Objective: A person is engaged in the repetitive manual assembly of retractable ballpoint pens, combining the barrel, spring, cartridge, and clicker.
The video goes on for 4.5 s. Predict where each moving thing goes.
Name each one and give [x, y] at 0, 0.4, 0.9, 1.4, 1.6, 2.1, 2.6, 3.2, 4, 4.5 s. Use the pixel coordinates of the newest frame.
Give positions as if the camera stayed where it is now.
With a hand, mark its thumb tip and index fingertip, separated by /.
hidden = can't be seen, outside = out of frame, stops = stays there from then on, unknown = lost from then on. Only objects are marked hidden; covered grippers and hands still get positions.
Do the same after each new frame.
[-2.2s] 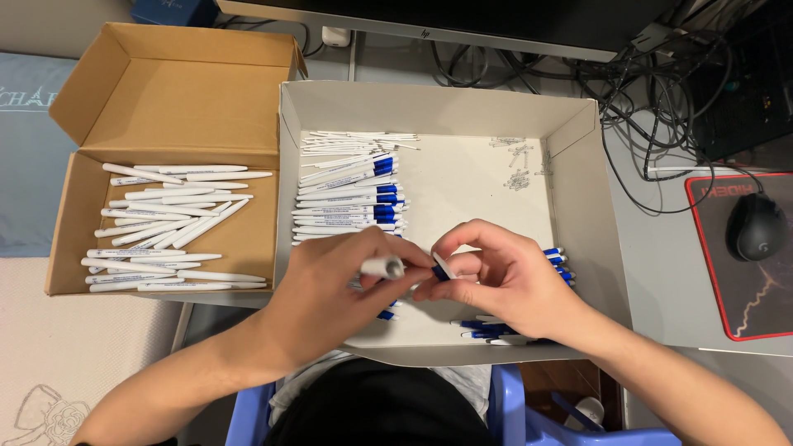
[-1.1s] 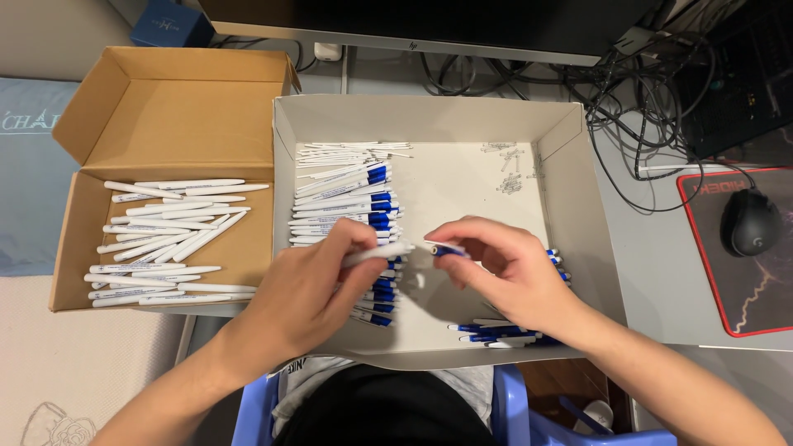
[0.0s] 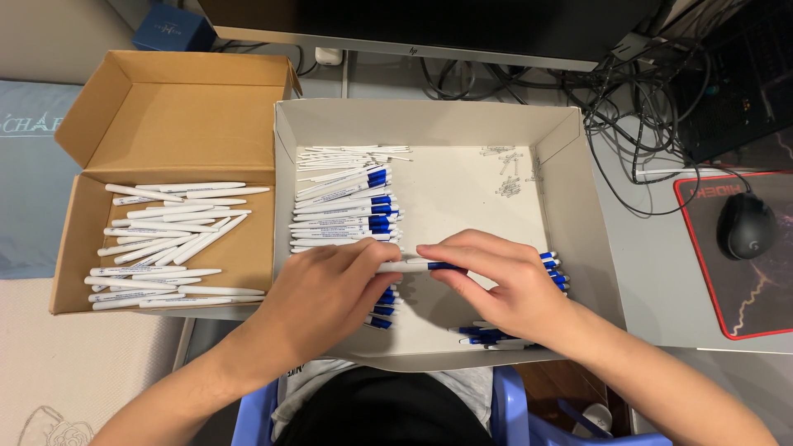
white pen barrel: [390, 266] [396, 276] [403, 287] [415, 297] [411, 294] [419, 300] [417, 303] [415, 305] [419, 310] [420, 312]
blue pen clicker with white clip: [442, 265] [455, 283] [436, 288] [433, 295] [438, 291] [436, 298] [435, 301] [434, 304] [434, 308] [436, 311]
left hand: [392, 272]/[389, 256] [420, 304]/[423, 276] [413, 295]/[405, 284] [414, 300]/[413, 294] [408, 299]/[409, 288] [414, 304]/[417, 292] [419, 313]/[413, 296] [420, 317]/[417, 294] [417, 317]/[413, 304] [418, 321]/[414, 307]
right hand: [437, 274]/[419, 249] [445, 289]/[441, 278] [442, 301]/[430, 283] [445, 288]/[449, 320] [441, 301]/[432, 288] [450, 292]/[432, 303] [441, 298]/[448, 326] [441, 301]/[440, 314] [437, 304]/[438, 320] [438, 304]/[457, 336]

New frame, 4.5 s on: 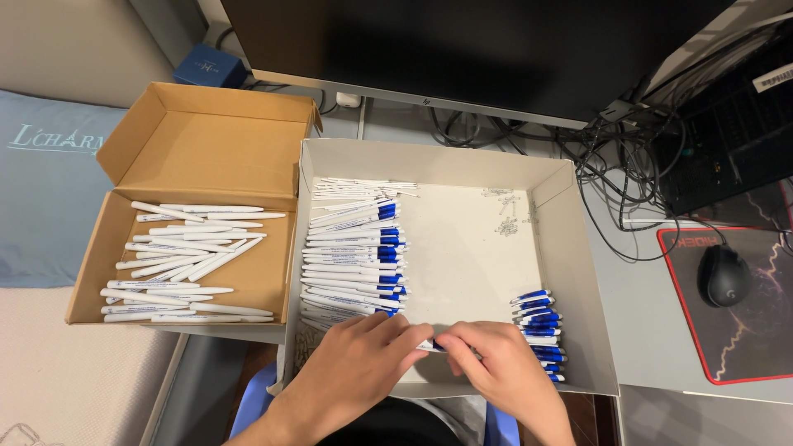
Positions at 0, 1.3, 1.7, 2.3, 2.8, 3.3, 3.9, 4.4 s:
white pen barrel: [423, 344] [415, 338] [361, 253] [350, 218] [333, 224] stops
blue pen clicker with white clip: [437, 344] [442, 338] [401, 240] [384, 216] [375, 215] stops
white pen barrel: [226, 259] [226, 259] [226, 259] [226, 259] [228, 257] [230, 255] [230, 262] [211, 235]
left hand: [421, 353]/[419, 338] [414, 348]/[411, 339] [374, 263]/[382, 240] [358, 243]/[362, 241] [318, 211]/[327, 204] [212, 253]/[209, 257] [228, 261]/[218, 269] [209, 244]/[210, 241]
right hand: [442, 337]/[459, 370] [436, 344]/[456, 354] [500, 321]/[491, 305] [510, 333]/[503, 328] [503, 341]/[505, 341] [501, 341]/[506, 341] [510, 278]/[510, 277] [496, 231]/[501, 235]

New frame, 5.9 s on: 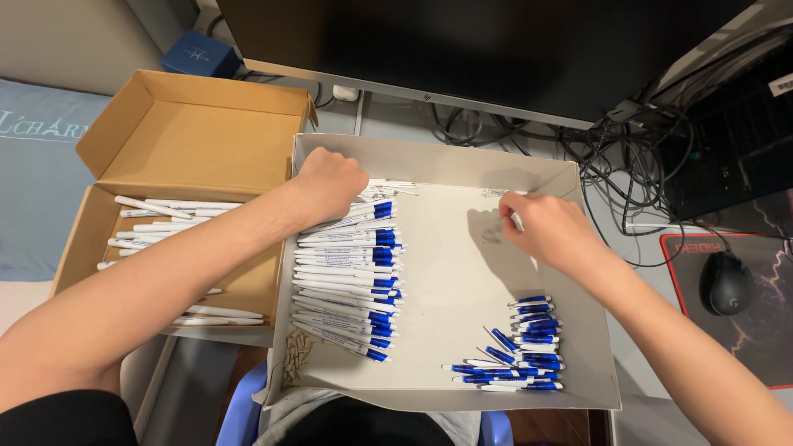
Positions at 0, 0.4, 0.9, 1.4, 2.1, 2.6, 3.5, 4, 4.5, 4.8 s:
white pen barrel: hidden hidden [375, 236] [375, 268] [406, 292] [385, 258] [377, 239] [393, 262] [352, 222] [316, 222]
small metal spring: hidden [519, 211] [489, 230] [454, 261] hidden hidden hidden hidden hidden hidden
thin white ink cartridge: hidden [373, 180] [411, 228] [423, 263] [430, 274] [435, 249] [463, 252] [458, 265] hidden hidden
left hand: [341, 191]/[340, 195] [354, 184]/[357, 176] [383, 244]/[396, 230] [391, 270]/[400, 271] [404, 278]/[403, 292] [418, 260]/[419, 263] [365, 250]/[366, 232] [383, 272]/[386, 261] [336, 242]/[355, 216] [319, 235]/[331, 240]
right hand: [511, 222]/[513, 223] [523, 213]/[526, 208] [495, 233]/[484, 226] [472, 264]/[462, 262] [446, 271]/[440, 284] [447, 273]/[434, 247] [476, 253]/[454, 249] [456, 267]/[431, 255] [466, 223]/[457, 241] [330, 340]/[347, 340]

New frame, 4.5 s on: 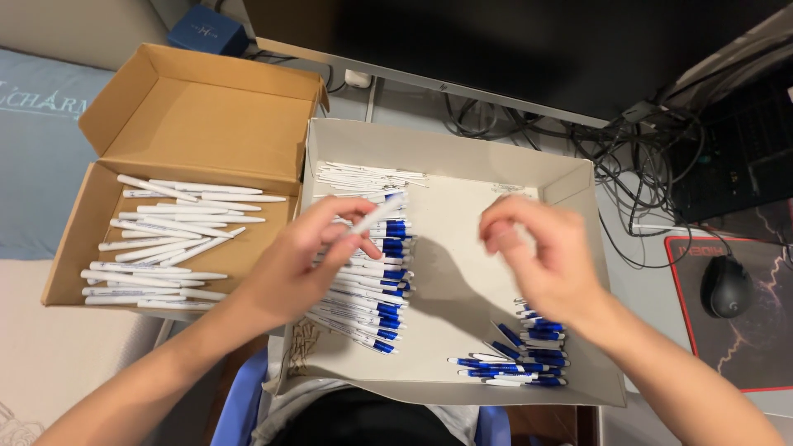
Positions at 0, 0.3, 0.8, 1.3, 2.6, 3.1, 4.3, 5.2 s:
white pen barrel: [374, 217] [337, 215] [340, 222] [353, 237] [368, 259] [416, 263] [420, 262] [415, 240]
blue pen clicker with white clip: hidden hidden hidden hidden [465, 278] [475, 281] [462, 275] [483, 246]
small beige plastic cam: hidden hidden hidden [404, 282] [417, 274] [452, 277] hidden hidden
left hand: [359, 237]/[377, 210] [340, 229]/[351, 234] [343, 240]/[358, 239] [367, 283]/[367, 259] [404, 277]/[375, 287] [447, 280]/[434, 270] [447, 278]/[417, 275] [417, 252]/[424, 247]
right hand: [496, 223]/[483, 241] [344, 336]/[361, 336] [317, 321]/[316, 327] [409, 289]/[402, 280] [463, 290]/[461, 280] [464, 294]/[461, 275] [451, 291]/[455, 280] [484, 256]/[465, 226]

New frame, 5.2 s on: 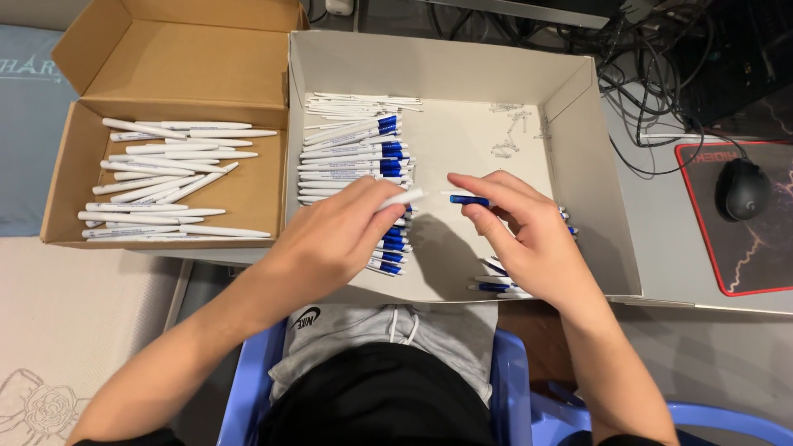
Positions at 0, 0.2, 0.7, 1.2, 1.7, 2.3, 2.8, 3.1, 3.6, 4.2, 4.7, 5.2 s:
white pen barrel: [396, 199] [406, 209] [406, 212] [408, 215] [401, 210] [396, 215] [394, 215] [397, 216] [396, 218] [398, 217] [398, 214] [401, 220]
blue pen clicker with white clip: [467, 199] [454, 204] [448, 210] [445, 214] [451, 204] [453, 210] [454, 211] [459, 212] [457, 219] [459, 217] [456, 215] [445, 224]
left hand: [399, 210]/[407, 207] [399, 216]/[407, 214] [398, 223]/[406, 214] [404, 226]/[416, 209] [397, 218]/[407, 208] [399, 227]/[406, 214] [400, 224]/[402, 213] [406, 234]/[409, 215] [401, 229]/[403, 213] [400, 229]/[405, 216] [397, 220]/[405, 210] [396, 227]/[406, 217]
right hand: [469, 210]/[447, 181] [452, 214]/[451, 197] [445, 219]/[437, 206] [450, 214]/[443, 233] [447, 215]/[442, 203] [446, 220]/[440, 206] [438, 231]/[431, 199] [450, 220]/[444, 211] [445, 227]/[442, 216] [444, 227]/[445, 217] [436, 236]/[438, 202] [447, 220]/[455, 250]

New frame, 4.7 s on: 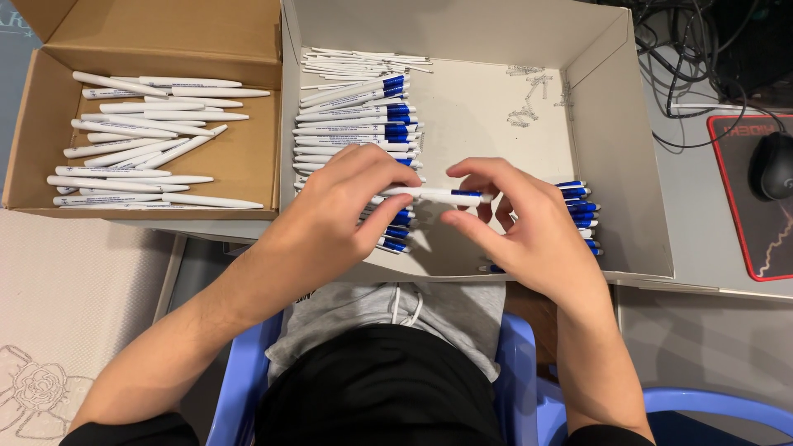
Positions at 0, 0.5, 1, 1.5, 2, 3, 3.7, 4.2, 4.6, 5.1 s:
white pen barrel: [406, 193] [409, 200] [417, 196] [365, 160] [372, 161] [328, 165] stops
blue pen clicker with white clip: [467, 196] [455, 205] [466, 197] [403, 159] [398, 161] [385, 162] stops
white pen barrel: [185, 147] [185, 147] [185, 147] [185, 147] [185, 147] [179, 151] [185, 158] [169, 101] [155, 63] [382, 94]
thin white ink cartridge: hidden hidden hidden hidden hidden hidden hidden [399, 72] [415, 77] [465, 118]
left hand: [408, 198]/[416, 188] [405, 205]/[417, 195] [407, 205]/[415, 190] [362, 175]/[350, 166] [351, 176]/[342, 168] [182, 170]/[173, 161] [182, 163]/[169, 163] [175, 103]/[162, 90] [143, 70]/[117, 62] [365, 116]/[384, 90]
right hand: [447, 216]/[450, 181] [460, 200]/[467, 232] [458, 200]/[456, 208] [457, 177]/[445, 183] [424, 201]/[430, 188] [473, 167]/[486, 174] [433, 90]/[432, 73] [419, 82]/[429, 73] [455, 95]/[455, 93] [518, 81]/[496, 83]

